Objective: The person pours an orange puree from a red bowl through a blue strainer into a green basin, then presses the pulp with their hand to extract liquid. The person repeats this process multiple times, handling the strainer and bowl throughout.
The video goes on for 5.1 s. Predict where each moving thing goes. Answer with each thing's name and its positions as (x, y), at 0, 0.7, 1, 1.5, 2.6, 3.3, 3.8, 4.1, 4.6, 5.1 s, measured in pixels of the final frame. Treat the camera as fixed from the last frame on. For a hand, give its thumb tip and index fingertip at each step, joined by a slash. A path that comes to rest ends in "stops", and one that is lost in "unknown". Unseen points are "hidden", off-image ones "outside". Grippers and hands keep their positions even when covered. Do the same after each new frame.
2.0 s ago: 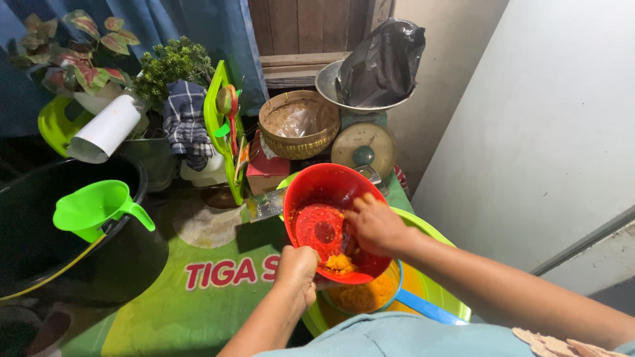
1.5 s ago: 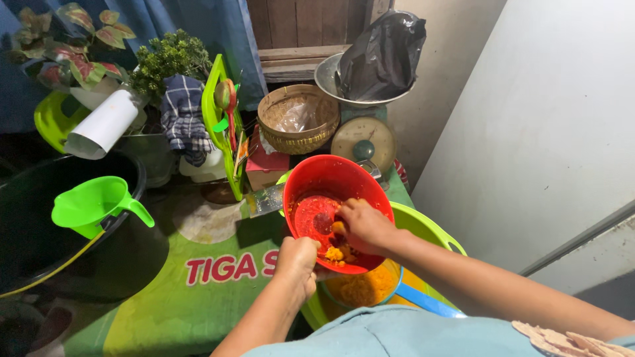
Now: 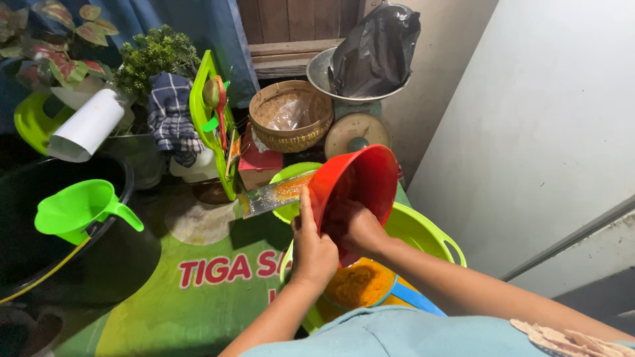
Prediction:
red plastic bowl: (352, 198) (331, 200) (259, 209) (207, 267) (219, 283) (213, 290) stops
blue-handled strainer: (361, 282) (361, 282) (361, 282) (358, 271) (358, 220) (365, 205) (364, 209) (361, 226) (365, 248) (367, 259)
orange pulp: (357, 283) (357, 283) (357, 283) (357, 283) (355, 221) (353, 203) (355, 214) (352, 231) (341, 243) (356, 247)
left hand: (320, 237)/(300, 186) (302, 234)/(290, 198) (254, 245)/(252, 232) (218, 296)/(207, 288) (209, 292)/(185, 292) (360, 240)/(357, 263) (365, 246)/(343, 260) (353, 278)/(328, 274) (331, 296)/(330, 280) (330, 301)/(332, 281)
right hand: (335, 232)/(326, 220) (373, 259)/(372, 253) (379, 258)/(408, 275) (396, 270)/(403, 275) (401, 237)/(399, 249) (376, 241)/(375, 244) (380, 240)/(363, 260) (393, 226)/(400, 261) (349, 260)/(346, 225) (374, 216)/(367, 217)

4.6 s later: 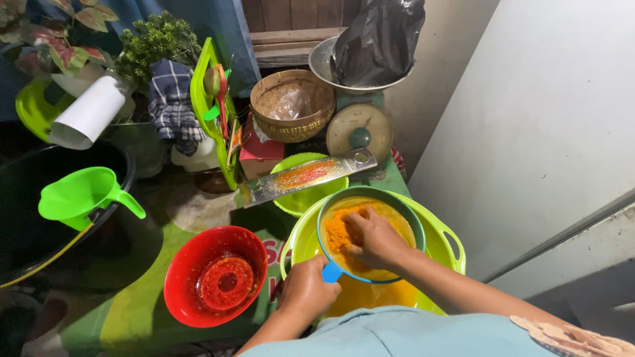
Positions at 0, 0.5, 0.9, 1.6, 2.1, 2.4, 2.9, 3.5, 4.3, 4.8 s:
orange pulp: (343, 234) (358, 238) (358, 243) (357, 243) (356, 244) (356, 236) (354, 237) (351, 235) (346, 237) (346, 239)
right hand: (351, 251)/(348, 217) (376, 208)/(369, 209) (364, 215)/(361, 217) (356, 211)/(366, 214) (355, 214)/(360, 213) (357, 222)/(358, 207) (363, 190)/(358, 197) (359, 213)/(353, 207) (359, 185)/(363, 209) (356, 185)/(359, 209)

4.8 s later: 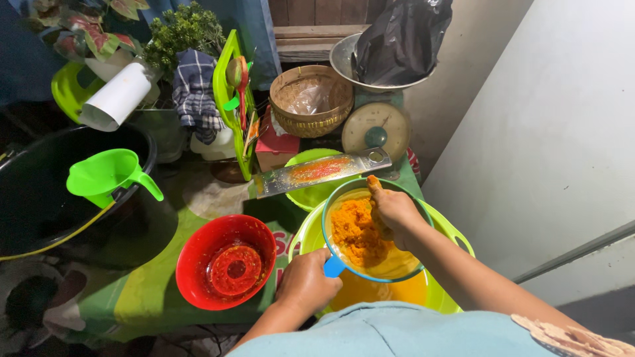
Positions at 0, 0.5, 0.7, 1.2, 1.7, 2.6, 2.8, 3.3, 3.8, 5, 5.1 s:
blue-handled strainer: (376, 231) (379, 231) (379, 231) (379, 231) (373, 233) (359, 255) (365, 254) (354, 249) (345, 246) (353, 250) (354, 250)
orange pulp: (358, 232) (359, 232) (359, 232) (357, 233) (354, 232) (344, 249) (349, 266) (334, 262) (334, 248) (342, 248) (346, 248)
left hand: (332, 280)/(336, 259) (334, 280)/(337, 261) (334, 281)/(336, 263) (334, 283)/(339, 263) (334, 288)/(335, 269) (307, 297)/(309, 280) (313, 297)/(303, 285) (304, 292)/(307, 260) (294, 286)/(296, 273) (300, 289)/(303, 277) (301, 289)/(305, 277)
right hand: (372, 180)/(373, 204) (368, 186)/(371, 213) (367, 190)/(368, 213) (366, 192)/(369, 215) (356, 220)/(357, 197) (325, 210)/(310, 190) (297, 226)/(283, 208) (283, 215)/(278, 206) (325, 226)/(330, 219) (353, 233)/(348, 230) (363, 220)/(355, 226)

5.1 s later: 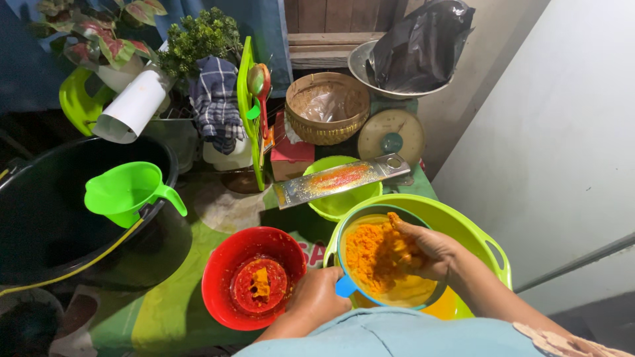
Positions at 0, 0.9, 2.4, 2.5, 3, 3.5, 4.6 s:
blue-handled strainer: (393, 258) (395, 258) (406, 254) (407, 254) (410, 252) stops
left hand: (342, 300)/(344, 286) (346, 300)/(346, 289) (350, 296)/(352, 283) (351, 296)/(352, 283) (353, 295)/(357, 282) stops
right hand: (396, 226)/(387, 232) (372, 244)/(385, 237) (407, 208)/(400, 212) (405, 217)/(400, 214) (406, 199)/(407, 225) (410, 196)/(412, 227) (406, 204)/(404, 225)

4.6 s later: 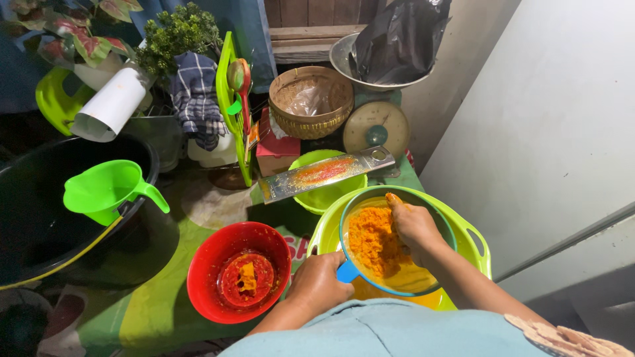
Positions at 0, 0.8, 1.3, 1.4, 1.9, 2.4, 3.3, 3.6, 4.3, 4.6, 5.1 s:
orange pulp: (374, 240) (376, 240) (379, 239) (379, 238) (377, 240) (362, 259) (373, 243) (370, 243) (365, 236) (365, 239) (373, 239)
left hand: (343, 285)/(344, 275) (343, 284)/(345, 275) (344, 285)/(345, 277) (344, 285)/(346, 276) (343, 288)/(343, 276) (329, 291)/(335, 269) (336, 283)/(335, 272) stops
right hand: (391, 197)/(389, 218) (393, 200)/(393, 223) (383, 230)/(383, 215) (383, 232)/(379, 217) (378, 219)/(371, 208) (283, 230)/(278, 221) (357, 223)/(360, 206) (363, 245)/(367, 222) (378, 264)/(370, 221) (375, 257)/(369, 234) (383, 209)/(377, 211)

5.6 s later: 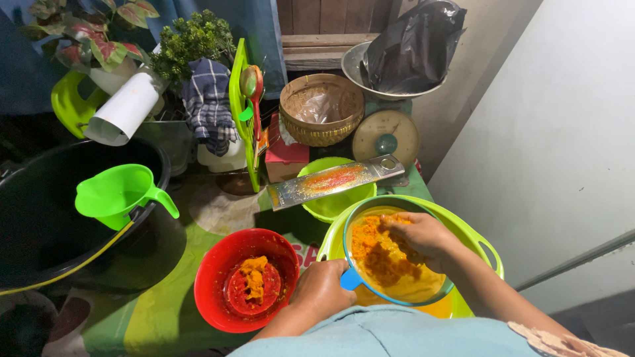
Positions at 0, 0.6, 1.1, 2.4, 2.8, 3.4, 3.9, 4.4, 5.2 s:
blue-handled strainer: (399, 252) (399, 250) (399, 250) (400, 251) (398, 250) (390, 252) (385, 252) (385, 250) (400, 255)
orange pulp: (382, 249) (380, 249) (380, 249) (377, 248) (377, 249) (373, 253) (364, 270) (369, 262) (377, 253)
left hand: (344, 292)/(346, 282) (344, 292)/(345, 283) (344, 291)/(344, 282) (344, 292)/(344, 283) (344, 292)/(343, 284) (337, 295)/(339, 284) (333, 301)/(336, 275) (329, 295)/(334, 278) (342, 294)/(342, 284)
right hand: (387, 220)/(383, 230) (390, 206)/(400, 235) (395, 206)/(398, 233) (394, 212)/(398, 235) (384, 223)/(386, 234) (364, 221)/(356, 214) (286, 231)/(278, 223) (325, 214)/(320, 209) (383, 267)/(376, 256)

